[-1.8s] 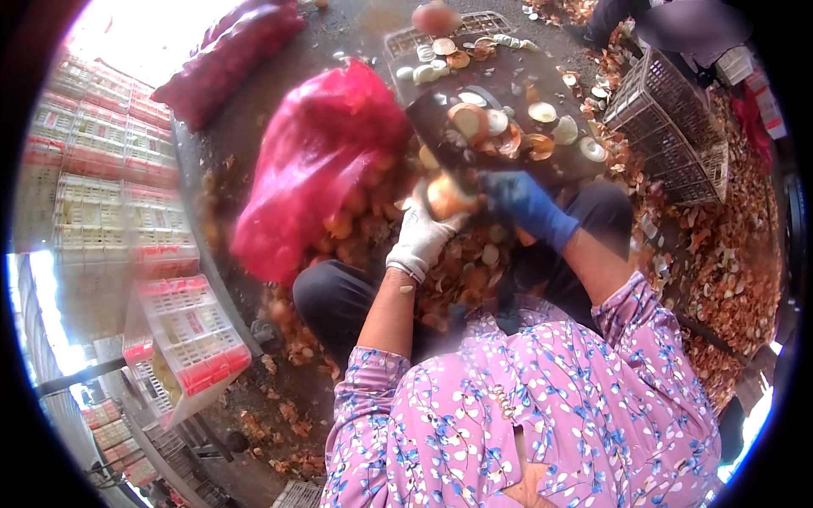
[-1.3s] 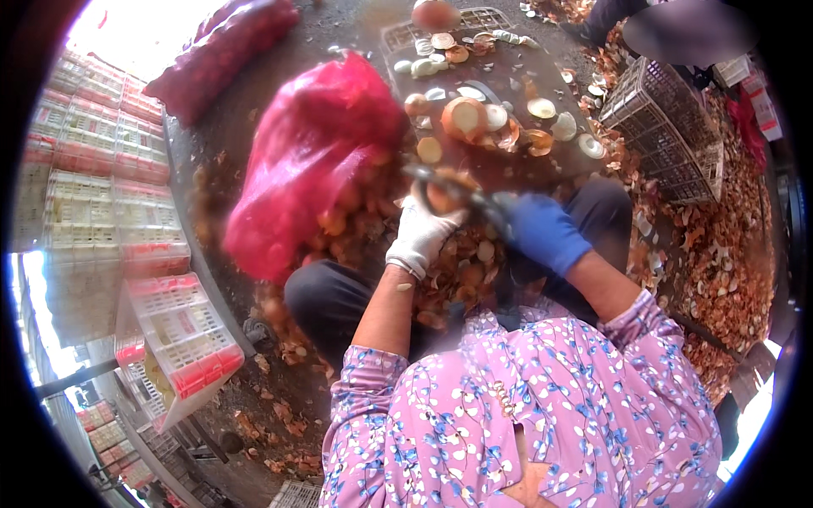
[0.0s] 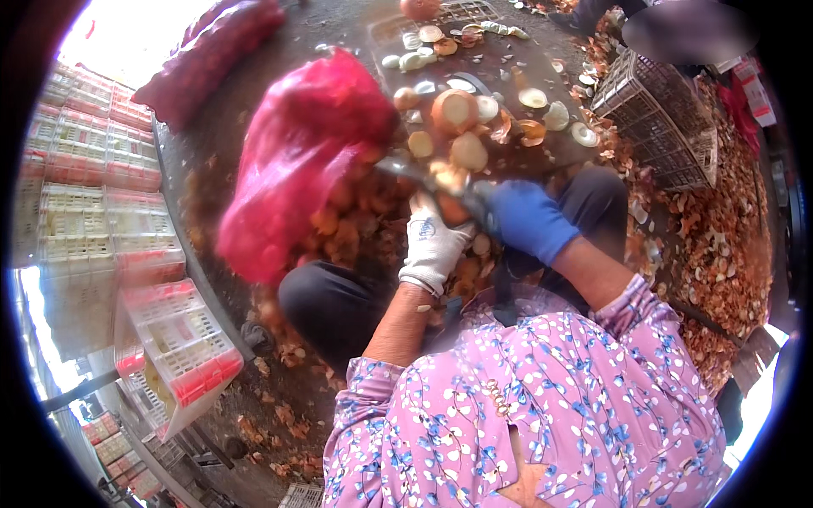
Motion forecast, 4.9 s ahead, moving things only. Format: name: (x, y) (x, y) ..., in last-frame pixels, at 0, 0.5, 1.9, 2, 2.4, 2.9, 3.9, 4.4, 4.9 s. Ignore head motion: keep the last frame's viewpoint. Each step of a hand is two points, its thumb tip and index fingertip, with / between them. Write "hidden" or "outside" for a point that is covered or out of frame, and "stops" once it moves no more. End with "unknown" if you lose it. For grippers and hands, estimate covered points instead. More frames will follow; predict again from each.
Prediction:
cleaver with wooden handle: (432, 187) (475, 210) (468, 198) (471, 190) (442, 148) (500, 160) (446, 187) (467, 150) (468, 132)
yellow onion: (451, 201) (432, 202) (445, 201) (444, 200) (431, 139) (461, 172) (439, 198) (430, 200) (432, 185)
left hand: (473, 222)/(433, 185) (457, 214)/(419, 180) (468, 221)/(423, 185) (462, 219)/(426, 191) (423, 155)/(419, 157) (473, 195)/(434, 159) (452, 219)/(419, 185) (453, 222)/(410, 179) (457, 220)/(405, 165)
right hand: (473, 205)/(488, 201) (511, 242)/(511, 231) (498, 220)/(510, 219) (513, 220)/(521, 221) (491, 194)/(481, 176) (529, 219)/(527, 220) (484, 222)/(498, 224) (498, 181)/(500, 205) (500, 180)/(499, 189)

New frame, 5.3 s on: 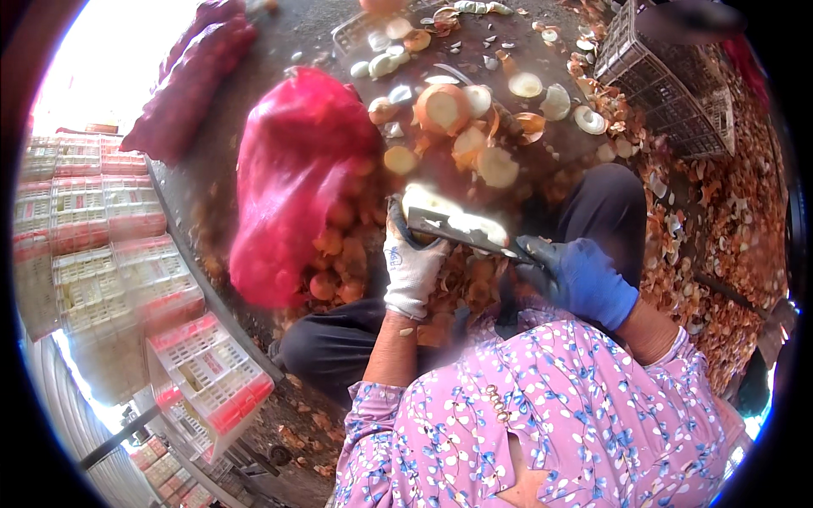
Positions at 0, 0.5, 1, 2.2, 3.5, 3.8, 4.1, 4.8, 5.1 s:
cleaver with wooden handle: (462, 232) (438, 221) (431, 164) (448, 103) (474, 105) (468, 104) (464, 115) (461, 102) (467, 104)
yellow onion: (429, 211) (430, 212) (415, 191) (421, 139) hidden hidden hidden hidden hidden
left hand: (455, 235)/(401, 198) (454, 237)/(417, 204) (436, 210)/(393, 172) (425, 167)/(397, 144) (397, 240)/(374, 231) (414, 230)/(387, 219) (426, 246)/(396, 225) (432, 239)/(410, 225) (448, 238)/(420, 221)
right hand: (523, 268)/(525, 246) (490, 255)/(499, 244) (474, 183)/(490, 208) (493, 172)/(486, 174) (507, 144)/(509, 170) (500, 146)/(496, 165) (499, 160)/(490, 169) (492, 141)/(491, 163) (501, 144)/(503, 169)

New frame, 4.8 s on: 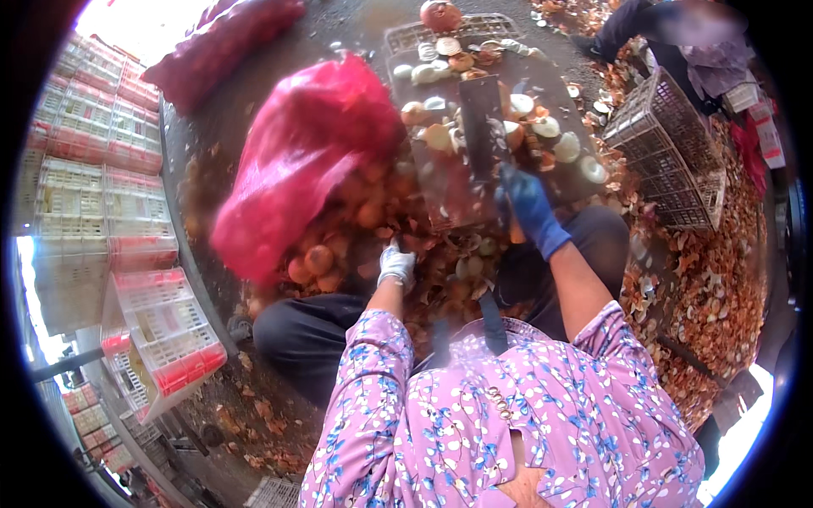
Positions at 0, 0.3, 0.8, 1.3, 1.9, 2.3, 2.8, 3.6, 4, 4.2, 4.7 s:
cleaver with wooden handle: (484, 127) (489, 130) (481, 128) (451, 207) (424, 186) (415, 200) (408, 187) (479, 226) (469, 187) (469, 193) (449, 236)
yellow onion: hidden hidden (396, 228) (440, 212) (439, 212) (434, 213) (438, 215) (430, 199) (441, 201) (431, 198) (424, 210)
left hand: (416, 252)/(396, 234) (432, 255)/(408, 233) (400, 226)/(384, 218) (456, 234)/(411, 185) (456, 234)/(422, 191) (453, 235)/(428, 195) (451, 238)/(420, 190) (443, 224)/(414, 185) (439, 237)/(413, 167) (450, 222)/(401, 181) (441, 238)/(399, 194)
right hand: (503, 168)/(496, 188) (512, 172)/(507, 196) (504, 165)/(498, 191) (495, 241)/(485, 233) (479, 234)/(471, 211) (466, 236)/(465, 218) (453, 221)/(461, 221) (519, 262)/(526, 251) (493, 215)/(498, 220) (495, 237)/(496, 235) (504, 277)/(508, 254)

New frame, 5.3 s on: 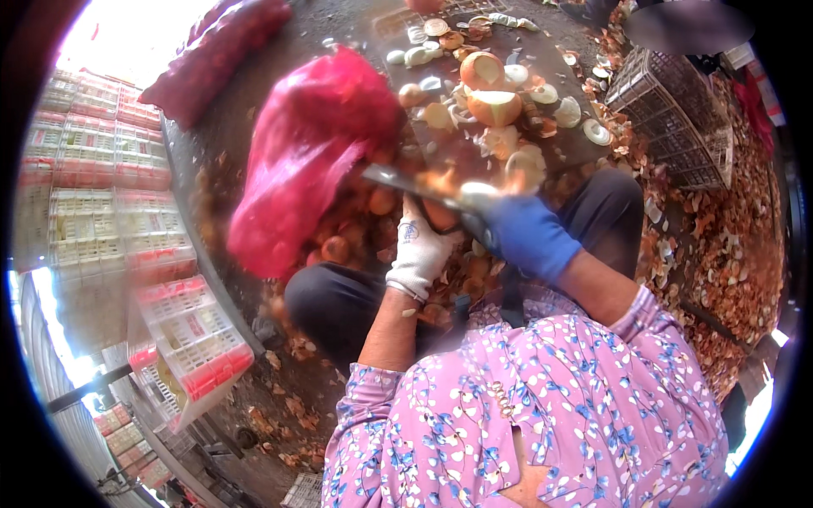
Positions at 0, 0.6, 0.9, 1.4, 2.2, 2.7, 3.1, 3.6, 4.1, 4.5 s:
cleaver with wooden handle: (417, 188) (471, 190) (487, 198) (490, 201) (499, 219) (462, 180) (539, 109) (540, 88) (540, 95) (540, 95)
yellow onion: (441, 203) (463, 198) (461, 189) (459, 191) (451, 181) (459, 183) (447, 193) (433, 192) (432, 191) (425, 186)
left hand: (464, 225)/(417, 179) (478, 226)/(433, 165) (482, 216)/(434, 169) (481, 220)/(430, 173) (462, 196)/(430, 164) (479, 213)/(433, 166) (457, 209)/(428, 178) (441, 193)/(423, 175) (439, 189)/(424, 173) (425, 182)/(424, 168)
right hand: (468, 219)/(477, 210) (503, 209)/(508, 212) (527, 226)/(526, 222) (530, 234)/(527, 222) (553, 253)/(549, 224) (488, 191)/(501, 193) (559, 171)/(556, 170) (542, 130)/(548, 119) (521, 110)/(513, 74) (539, 144)/(527, 138)

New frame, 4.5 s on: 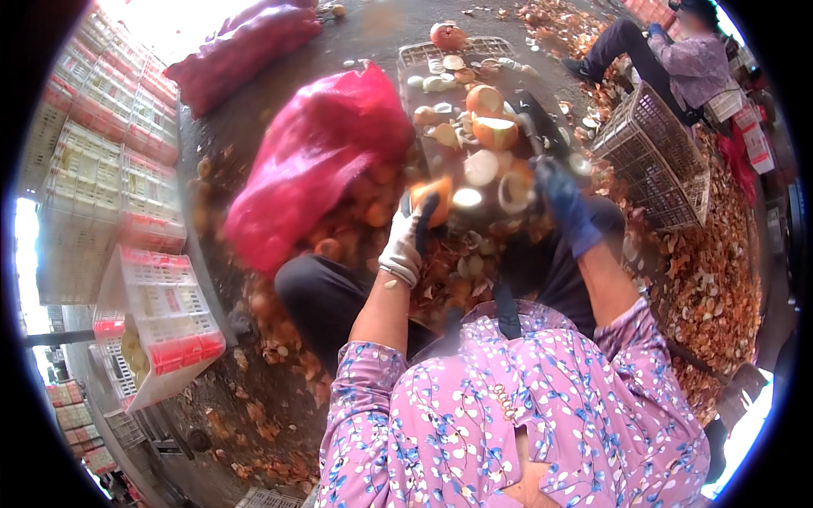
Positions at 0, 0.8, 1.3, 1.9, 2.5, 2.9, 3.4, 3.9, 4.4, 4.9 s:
yellow onion: (431, 201) (429, 210) (436, 207) (455, 212) (460, 201) (446, 199) (448, 206) (453, 201) (457, 203) (466, 219)
small paring knife: hidden hidden hidden hidden (510, 179) (486, 212) (479, 214) (494, 206) (511, 197) (531, 153)
left hand: (433, 195)/(431, 186) (439, 215)/(427, 198) (446, 219)/(429, 194) (465, 222)/(447, 184) (469, 233)/(446, 169) (460, 215)/(432, 173) (466, 224)/(428, 183) (468, 226)/(436, 178) (463, 230)/(441, 177) (473, 221)/(460, 186)
right hand: (537, 176)/(527, 170) (463, 219)/(462, 209) (465, 189)/(456, 200) (478, 190)/(475, 195) (515, 195)/(508, 181) (505, 236)/(499, 207) (486, 220)/(490, 210) (485, 216)/(476, 221) (507, 226)/(508, 221) (513, 188)/(514, 193)

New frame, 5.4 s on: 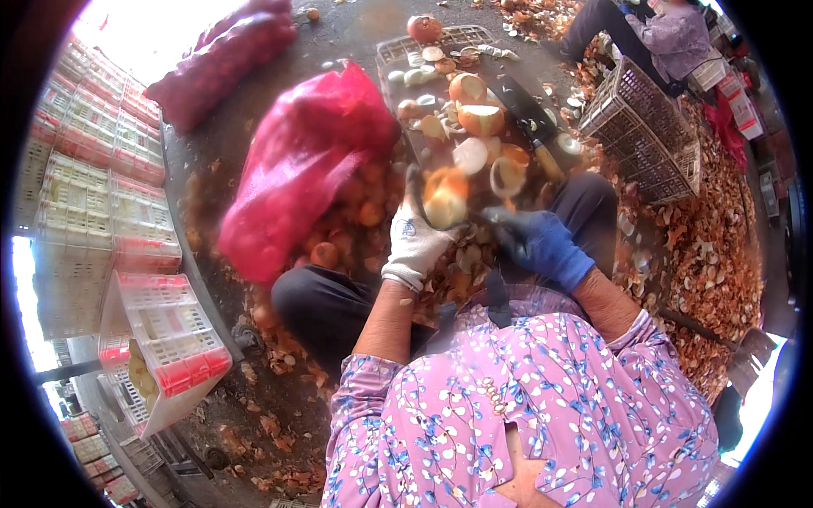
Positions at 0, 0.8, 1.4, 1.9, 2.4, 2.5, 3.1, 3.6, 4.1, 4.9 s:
yellow onion: (445, 199) (441, 204) (448, 209) (438, 198) (465, 206) (458, 209) (457, 217) (445, 207) (439, 208) (475, 227)
small paring knife: (480, 218) (461, 184) (467, 191) (472, 197) hidden hidden hidden hidden (473, 210) (495, 154)
left hand: (467, 224)/(409, 170) (461, 224)/(404, 175) (464, 231)/(418, 188) (451, 214)/(407, 181) (475, 228)/(446, 176) (462, 219)/(441, 184) (436, 218)/(445, 166) (444, 221)/(422, 165) (452, 216)/(416, 174) (487, 257)/(453, 175)
right hand: (497, 231)/(487, 212) (468, 194)/(469, 215) (482, 222)/(492, 226) (474, 205)/(467, 219) (480, 193)/(479, 196) (477, 189)/(479, 194) (530, 145)/(512, 144) (556, 144)/(548, 130) (498, 228)/(497, 207) (500, 197)/(499, 188)

